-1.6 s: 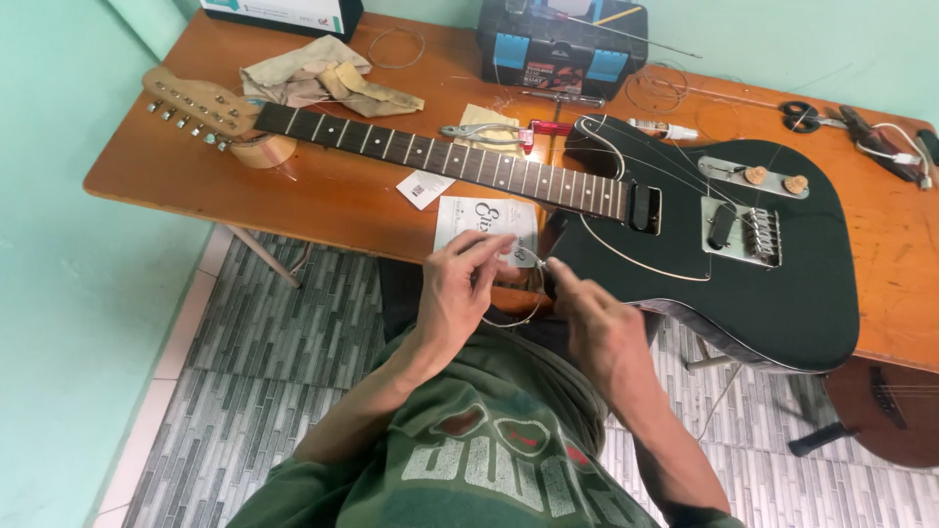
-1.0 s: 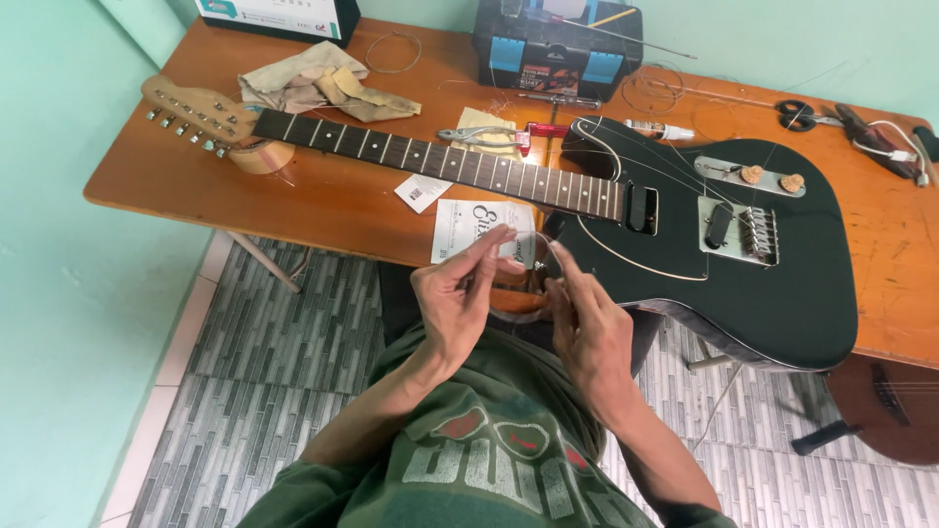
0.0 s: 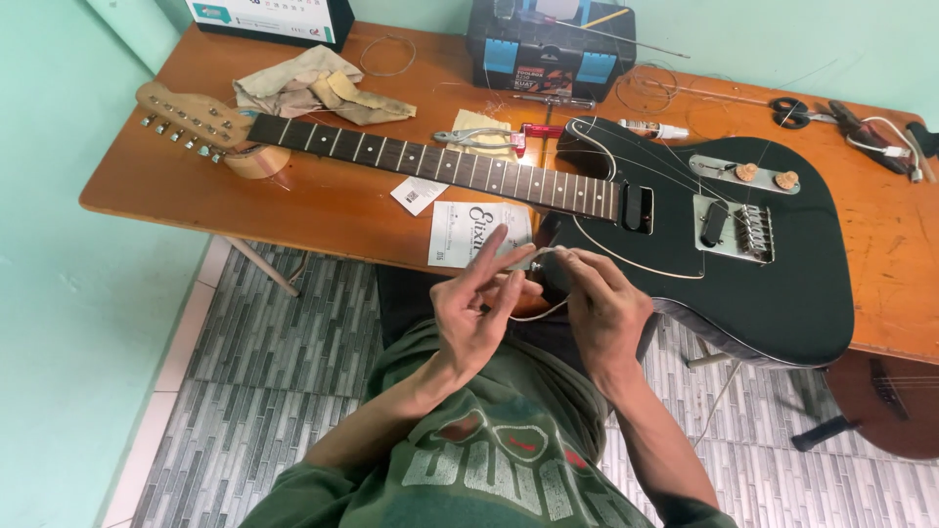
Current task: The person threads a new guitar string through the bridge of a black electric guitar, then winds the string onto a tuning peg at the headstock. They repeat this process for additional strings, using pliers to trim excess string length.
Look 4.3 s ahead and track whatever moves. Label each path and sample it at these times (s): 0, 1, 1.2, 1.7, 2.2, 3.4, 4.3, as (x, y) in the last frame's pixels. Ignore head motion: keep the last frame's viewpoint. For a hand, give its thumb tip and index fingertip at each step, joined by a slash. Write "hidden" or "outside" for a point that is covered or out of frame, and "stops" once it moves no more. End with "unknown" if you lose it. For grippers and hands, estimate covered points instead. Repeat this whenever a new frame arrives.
thick metal guitar string: (534, 285) (520, 328) (529, 299) (508, 312) (496, 270) (541, 298) (529, 313)
left hand: (518, 275)/(506, 228) (517, 297)/(521, 291) (518, 300)/(525, 295) (506, 276)/(521, 275) (471, 246)/(480, 233) (513, 276)/(528, 272) (536, 291)/(532, 279)
right hand: (575, 262)/(558, 261) (562, 299)/(552, 294) (538, 303)/(535, 279) (544, 286)/(539, 285) (576, 305)/(582, 254) (565, 268)/(549, 268) (589, 260)/(571, 253)

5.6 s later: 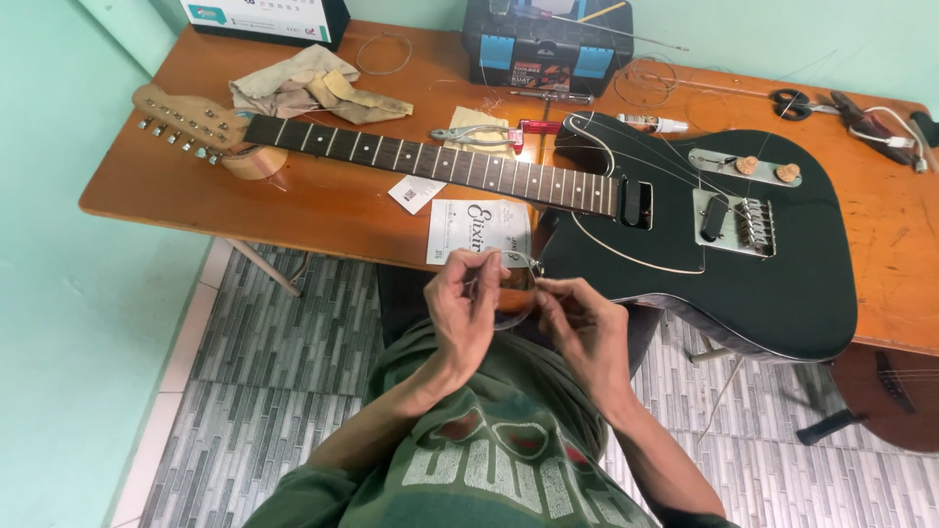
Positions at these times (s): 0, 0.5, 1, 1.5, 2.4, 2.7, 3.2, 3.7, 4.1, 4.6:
thick metal guitar string: (506, 289) (543, 297) (530, 299) (534, 303) (540, 290) (542, 297) (540, 307) (543, 308) (527, 304) (540, 308)
left hand: (491, 264)/(500, 265) (537, 282)/(543, 284) (527, 276)/(531, 277) (525, 278)/(530, 271) (531, 276)/(532, 279) (543, 283)/(547, 273) (536, 278)/(543, 270) (542, 304)/(544, 294) (530, 279)/(529, 278) (541, 283)/(540, 279)
right hand: (539, 299)/(534, 285) (572, 271)/(551, 274) (551, 280)/(541, 274) (569, 269)/(565, 250) (561, 287)/(556, 270) (579, 287)/(555, 282) (573, 283)/(556, 282) (570, 313)/(559, 277) (581, 297)/(578, 284) (589, 282)/(603, 262)

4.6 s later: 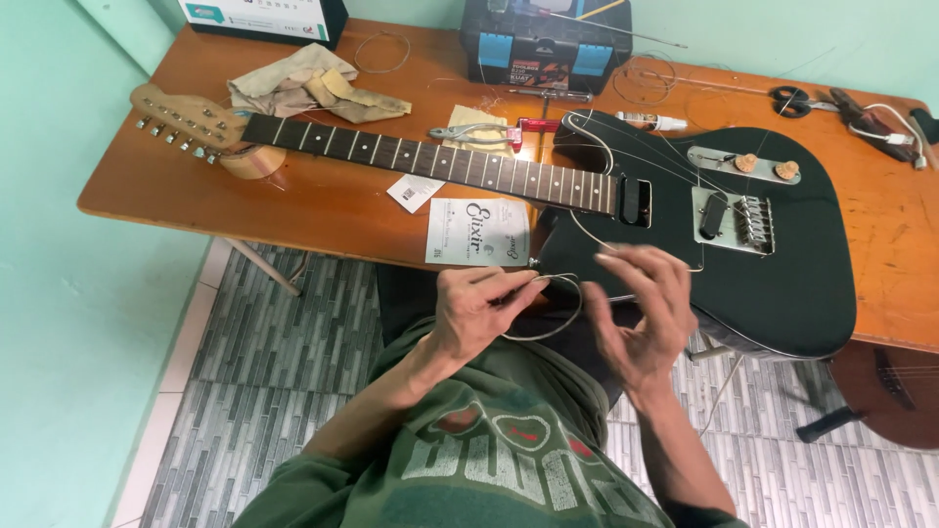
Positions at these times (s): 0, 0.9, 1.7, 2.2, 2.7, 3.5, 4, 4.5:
thick metal guitar string: (540, 305) (527, 324) (569, 301) (562, 304) (546, 298) (409, 50) (402, 29) (439, 34)
left hand: (540, 280)/(539, 276) (510, 282)/(528, 286) (547, 294)/(551, 284) (546, 286)/(554, 276) (537, 276)/(544, 264) (388, 35)/(381, 28) outside (693, 204)/(713, 205)
right hand: (588, 279)/(603, 259) (561, 310)/(567, 321) (577, 266)/(576, 269) (574, 267)/(604, 275) (559, 279)/(546, 258) (536, 327)/(532, 320) (555, 334)/(551, 325) (660, 297)/(660, 292)

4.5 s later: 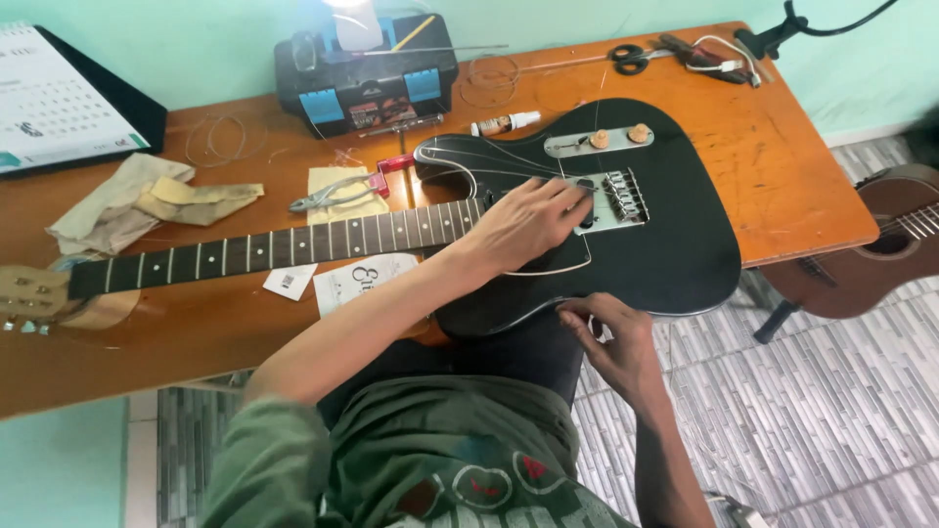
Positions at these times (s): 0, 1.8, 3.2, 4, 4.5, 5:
thin metal guitar string: hidden (513, 248) (656, 188) stops
left hand: (565, 205)/(583, 201) (245, 238)/(245, 179) (585, 189)/(595, 205) stops
right hand: (559, 314)/(558, 308) (623, 201)/(600, 199) (668, 188)/(669, 177) (664, 195)/(666, 180) (664, 196)/(675, 177) (661, 191)/(674, 179)

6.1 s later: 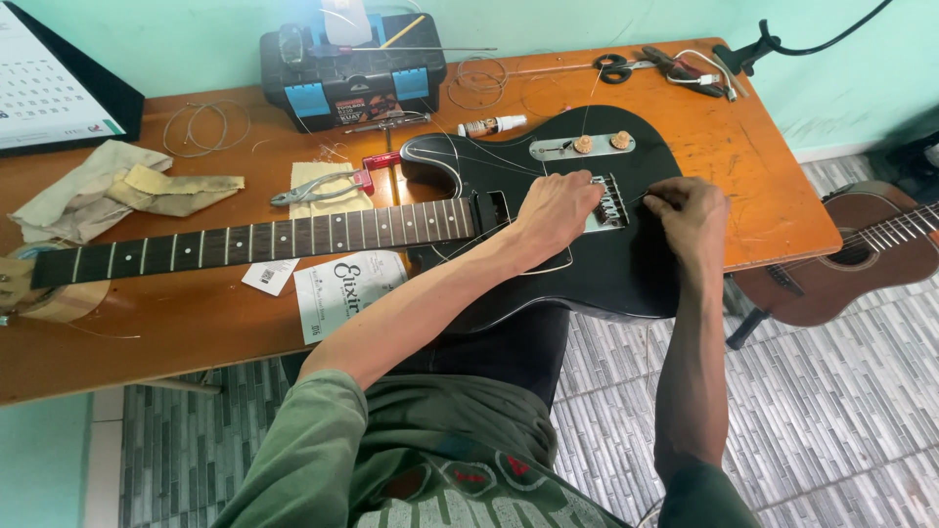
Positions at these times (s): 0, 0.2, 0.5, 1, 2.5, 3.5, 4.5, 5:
thin metal guitar string: (637, 201) (634, 201) (651, 192) hidden (520, 203) (415, 443) (397, 416) (407, 356)
left hand: (570, 196)/(579, 211) (569, 197)/(578, 212) (561, 201)/(574, 214) (604, 205)/(611, 145) outside (231, 331)/(278, 327) (238, 417)/(275, 427) (361, 376)/(395, 378)
right hand: (647, 200)/(649, 187) (638, 201)/(649, 185) (684, 190)/(677, 164) unknown

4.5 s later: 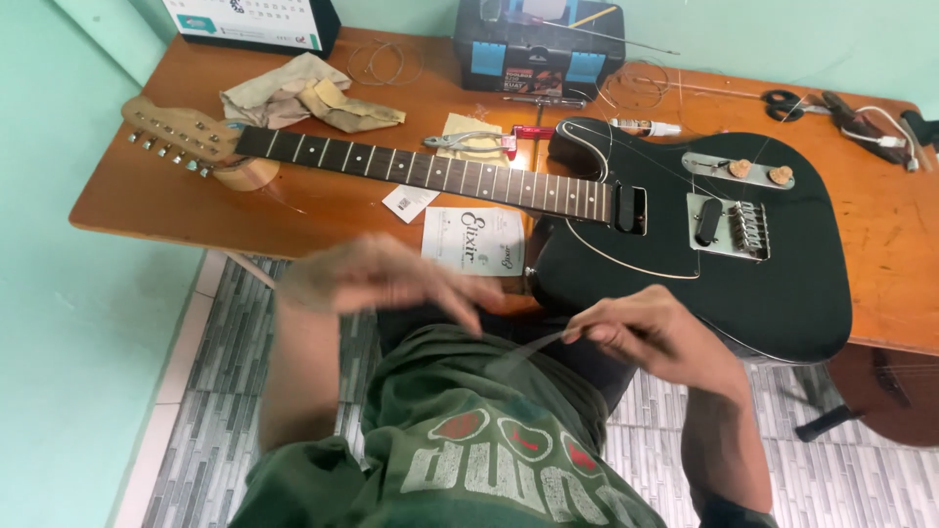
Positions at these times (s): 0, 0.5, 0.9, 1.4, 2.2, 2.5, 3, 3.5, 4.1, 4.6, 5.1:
thin metal guitar string: (531, 346) (544, 301) (548, 346) (533, 318) (583, 243) (554, 297) (508, 329) (507, 315) (548, 327) (555, 315) (550, 319)
left hand: (435, 287)/(464, 306) (501, 304)/(520, 320) (490, 315)/(533, 317) (508, 322)/(525, 344) (429, 246)/(449, 250) (383, 184)/(408, 172) (510, 280)/(530, 304) (517, 271)/(530, 292) (535, 295)/(565, 318) (502, 279)/(549, 256) (518, 300)/(547, 275)
right hand: (587, 327)/(562, 340) (590, 303)/(566, 304) (585, 313)/(558, 318) (584, 299)/(557, 306) (646, 282)/(617, 267) (646, 316)/(613, 285) (569, 290)/(551, 285) (568, 316)/(574, 250) (562, 298)/(548, 298) (577, 286)/(567, 286) (575, 287)/(567, 286)

